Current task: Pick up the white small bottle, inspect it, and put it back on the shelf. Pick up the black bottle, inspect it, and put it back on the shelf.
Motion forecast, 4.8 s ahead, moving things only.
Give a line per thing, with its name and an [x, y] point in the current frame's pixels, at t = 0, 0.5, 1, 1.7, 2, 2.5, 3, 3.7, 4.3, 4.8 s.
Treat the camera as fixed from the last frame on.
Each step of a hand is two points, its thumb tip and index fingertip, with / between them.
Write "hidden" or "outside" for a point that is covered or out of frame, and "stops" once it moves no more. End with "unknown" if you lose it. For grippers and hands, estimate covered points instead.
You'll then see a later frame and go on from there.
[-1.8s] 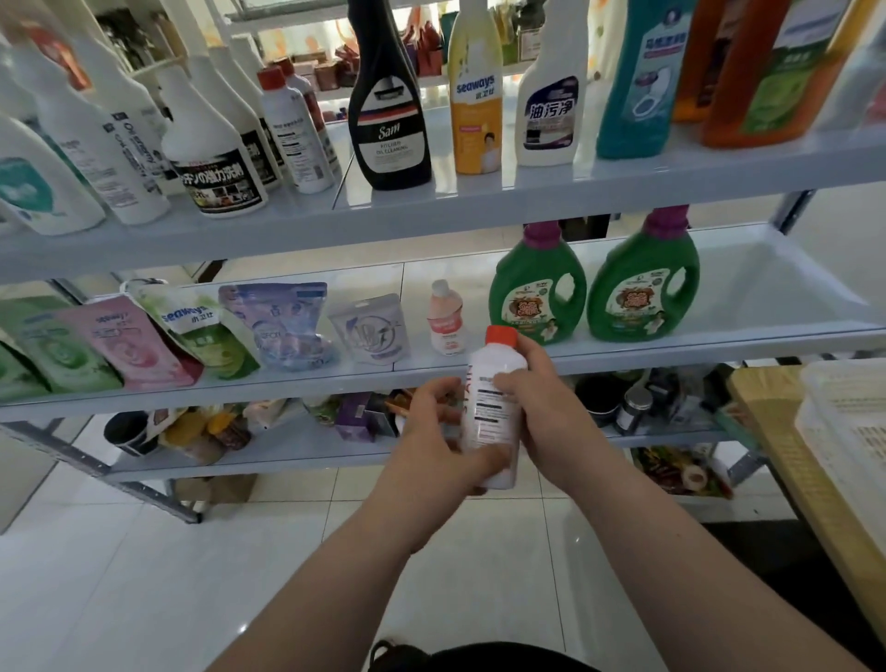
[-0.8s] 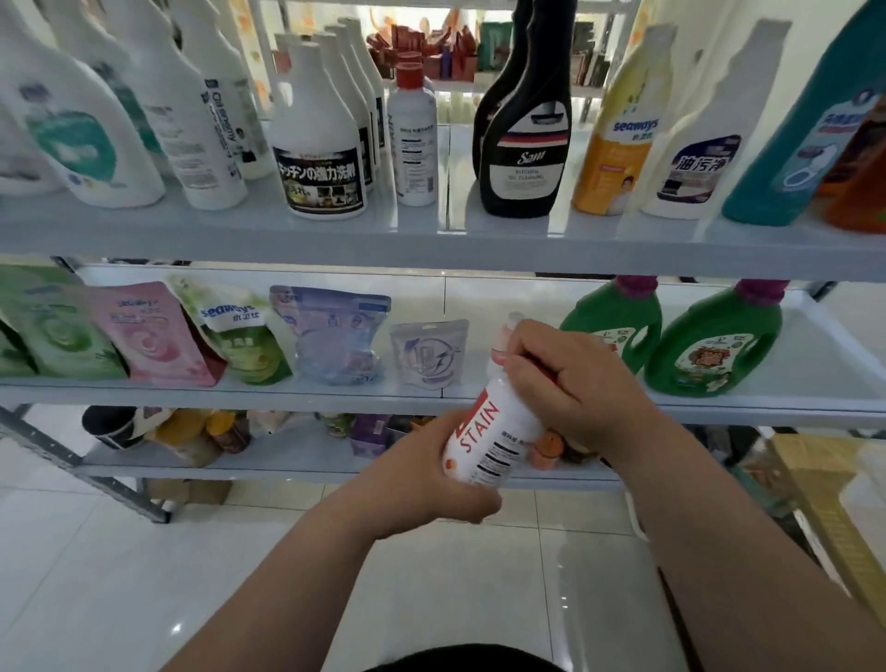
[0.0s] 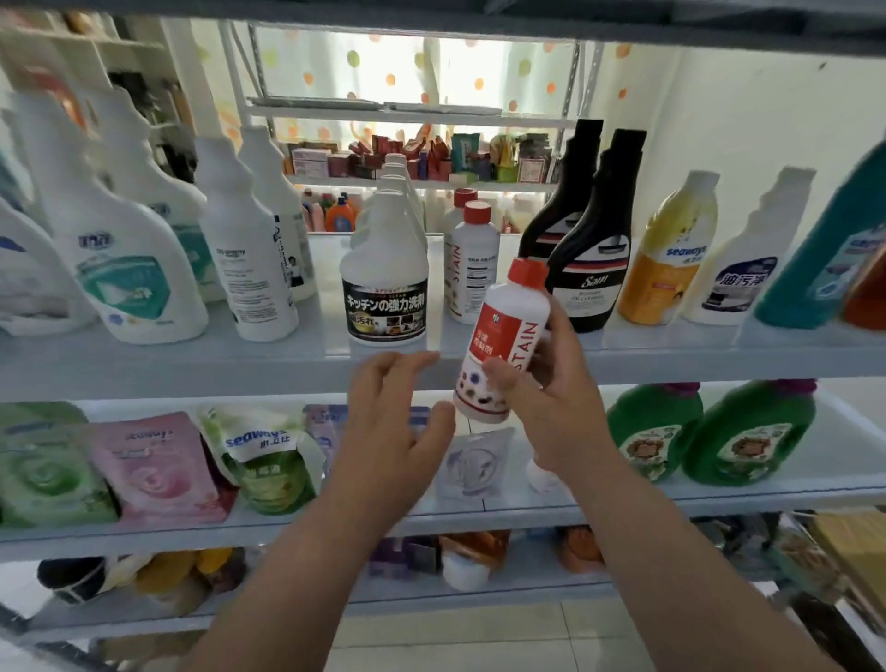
small white bottle with red cap: [503, 342] [491, 288] [475, 275] stops
black Sam cleaner bottle: [595, 242] [595, 242] [595, 242] [595, 242] [594, 240] [579, 252] [662, 380] [616, 603] [588, 626] [670, 619]
left hand: [449, 401]/[446, 350] [392, 409]/[376, 351] [395, 403]/[378, 349] [516, 416]/[516, 371] [603, 316]/[559, 247] [584, 301]/[562, 282] [632, 421]/[628, 398] outside/[550, 540] [539, 618]/[561, 640] [655, 616]/[639, 613]
right hand: [484, 361]/[526, 293] [470, 307]/[507, 257] [446, 294]/[485, 283] [600, 374]/[604, 347] [645, 394]/[647, 345] [638, 400]/[639, 339] [681, 408]/[672, 370] [592, 652]/[589, 584] [599, 551]/[581, 512] [657, 574]/[647, 527]

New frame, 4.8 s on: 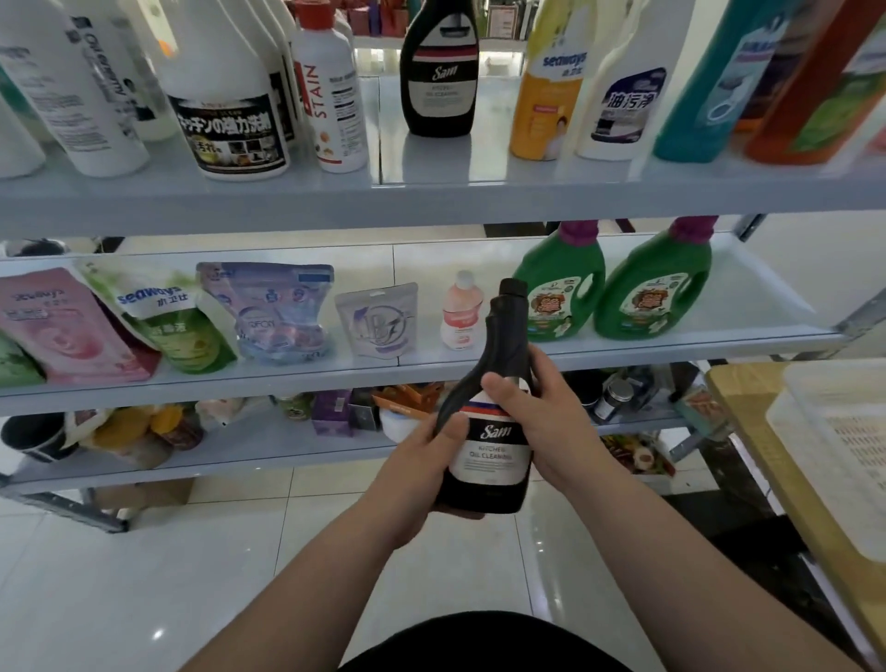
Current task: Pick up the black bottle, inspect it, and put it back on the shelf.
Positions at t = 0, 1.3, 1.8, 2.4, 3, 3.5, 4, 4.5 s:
black Sam cleaner bottle: [490, 412] [478, 420] [384, 419] [445, 162] [530, 38] [554, 51] [463, 57] [438, 44]
black Sam cleaner bottle: [442, 58] [442, 58] [442, 58] [442, 58] [442, 39] [430, 39] [393, 152] [385, 175]
left hand: [470, 406]/[481, 417] [462, 479]/[461, 424] [380, 458]/[368, 407] [407, 227]/[402, 174] [464, 77]/[395, 24] [445, 90]/[414, 47] [403, 187]/[372, 146] [391, 202]/[366, 176]
right hand: [480, 376]/[492, 346] [524, 355]/[529, 375] [438, 327]/[423, 323] [440, 205]/[458, 165] [516, 88]/[552, 31] [533, 107]/[569, 58] [455, 101]/[475, 56] [443, 89]/[460, 37]

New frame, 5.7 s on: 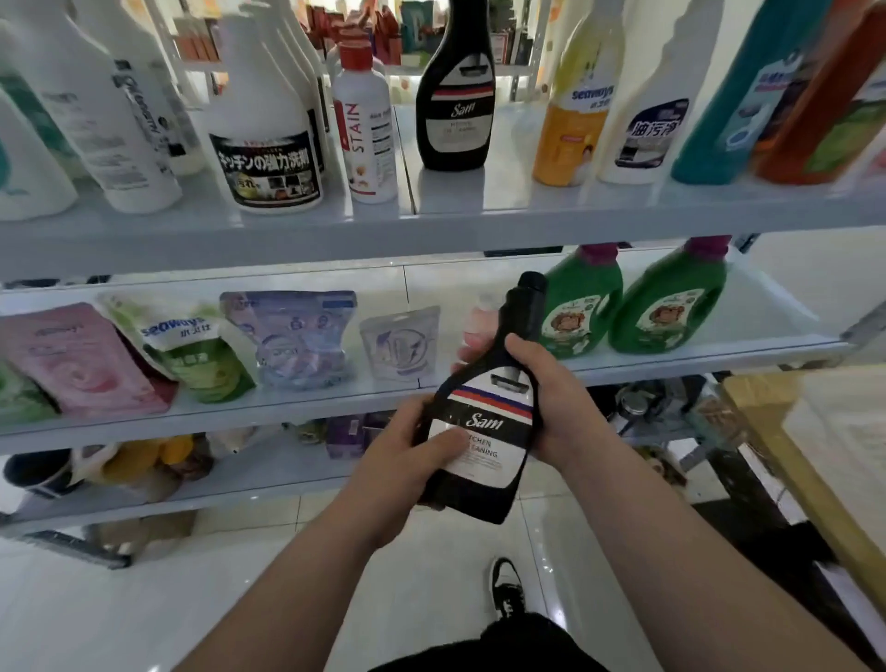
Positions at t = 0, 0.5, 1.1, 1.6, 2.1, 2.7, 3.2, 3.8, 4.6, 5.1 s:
black Sam cleaner bottle: [489, 412] [562, 400] [652, 454] [637, 446] [576, 456] [467, 457] [406, 497] [451, 317] [473, 104] [474, 97]
left hand: [470, 439]/[464, 403] [546, 470]/[493, 373] [620, 453]/[645, 471] [668, 464]/[627, 453] [555, 453]/[560, 457] [457, 509]/[449, 451] [395, 547]/[399, 483] [414, 355]/[431, 320] [396, 288]/[394, 223] [404, 290]/[396, 223]
right hand: [494, 343]/[467, 349] [560, 396]/[567, 371] [642, 379]/[605, 392] [621, 391]/[612, 380] [583, 387]/[577, 365] [507, 391]/[535, 409] [451, 405]/[473, 428] [445, 367]/[459, 317] [470, 151]/[493, 108] [473, 156]/[489, 116]

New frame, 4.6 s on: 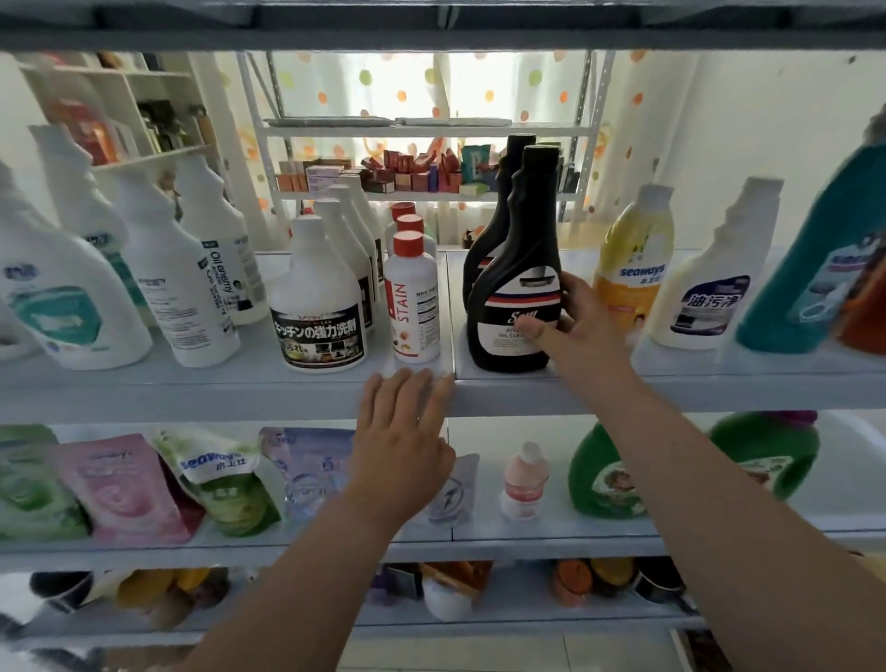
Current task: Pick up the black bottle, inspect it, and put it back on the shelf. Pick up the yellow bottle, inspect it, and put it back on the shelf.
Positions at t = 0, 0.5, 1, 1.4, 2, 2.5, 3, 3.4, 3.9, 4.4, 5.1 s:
yellow Seaways bottle: [634, 260] [634, 260] [634, 260] [634, 260] [618, 272] [725, 355] [674, 666] outside outside outside outside
left hand: [430, 449]/[434, 382] [439, 452]/[436, 383] [450, 434]/[432, 383] [648, 353]/[616, 290] [638, 319]/[596, 285] [741, 433]/[669, 361] [627, 663]/outside outside outside outside/[757, 668] outside
right hand: [515, 319]/[538, 279] [517, 327]/[534, 288] [643, 408]/[640, 372] [677, 421]/[685, 374] [687, 415]/[685, 366] [749, 402]/[702, 367] [675, 561]/[609, 550] [678, 661]/[595, 636] [706, 623]/[673, 658] [814, 603]/[751, 561] [828, 613]/[763, 545]

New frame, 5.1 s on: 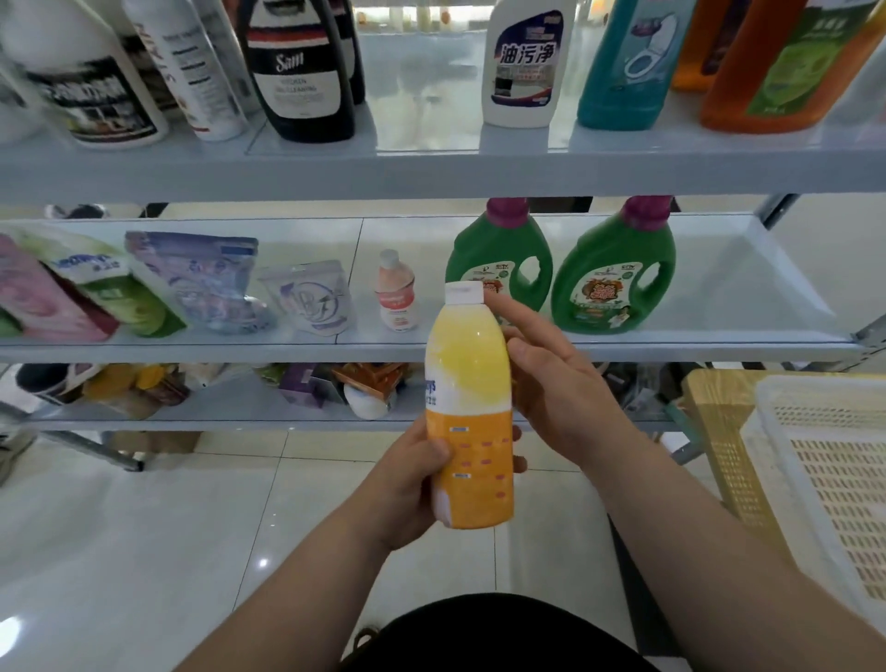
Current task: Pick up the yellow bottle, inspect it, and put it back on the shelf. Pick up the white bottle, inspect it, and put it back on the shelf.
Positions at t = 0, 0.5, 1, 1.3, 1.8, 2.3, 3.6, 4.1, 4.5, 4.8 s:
yellow Seaways bottle: [468, 409] [386, 422] [274, 468] [292, 371] [379, 85] [406, 18] [400, 44] stops
white bottle with purple label: [527, 53] [527, 53] [527, 53] [527, 53] [527, 53] [527, 53] [527, 53] [522, 25] [546, 43] [470, 255]
left hand: [478, 438]/[485, 405] [399, 490]/[372, 398] [291, 537]/[311, 435] [297, 427]/[295, 354] [353, 170]/[350, 101] [348, 237]/[333, 152] [509, 131]/[476, 42] [522, 70]/[499, 54] [542, 63]/[520, 53] [464, 299]/[438, 252]
right hand: [504, 340]/[479, 293] [407, 341]/[436, 380] [303, 345]/[333, 386] [314, 313]/[341, 299] [349, 98]/[416, 39] [375, 28]/outside [564, 208]/[587, 148] [565, 208]/[581, 150] [578, 137]/[593, 90] [489, 275]/[480, 231]

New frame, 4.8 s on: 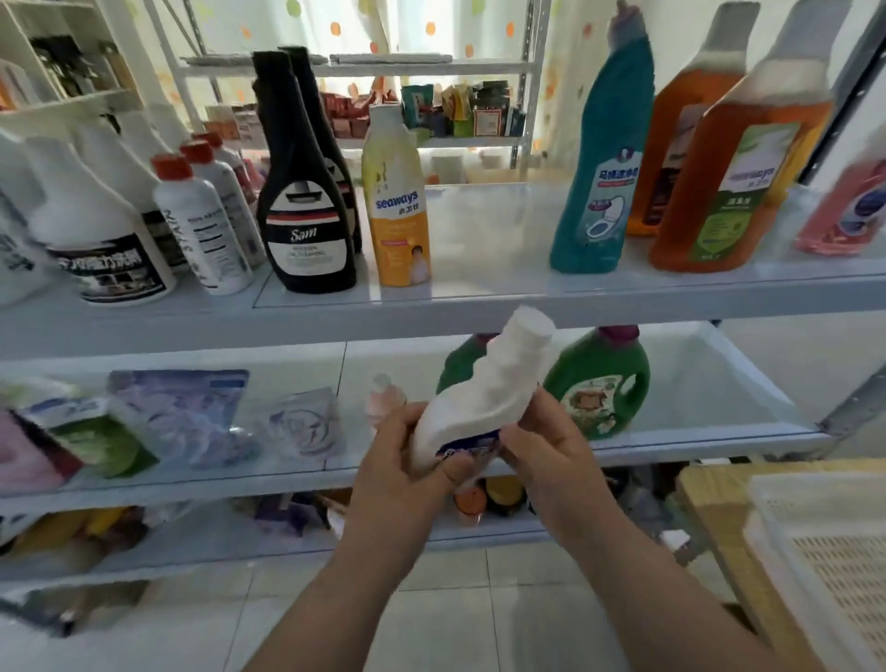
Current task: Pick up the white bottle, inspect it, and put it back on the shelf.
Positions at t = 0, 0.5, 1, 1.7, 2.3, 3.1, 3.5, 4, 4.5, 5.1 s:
white bottle with purple label: [478, 405] [385, 574] [429, 633] [647, 621] [671, 598] [489, 567] [456, 415] [523, 213] [494, 198] [478, 196]
left hand: [475, 448]/[448, 405] [406, 656]/[391, 564] outside/[405, 561] [607, 590]/[678, 655] [666, 593]/[634, 583] [490, 620]/[487, 531] [452, 421]/[451, 397] [454, 298]/[445, 284] [459, 325]/[444, 293] [455, 331]/[440, 296]
right hand: [497, 423]/[485, 381] [364, 559]/[368, 531] [386, 652]/[397, 618] [634, 507]/[601, 526] [646, 509]/[635, 499] [518, 455]/[536, 477] [481, 378]/[488, 359] [498, 261]/[522, 216] [485, 242]/[506, 195] [501, 296]/[514, 270]

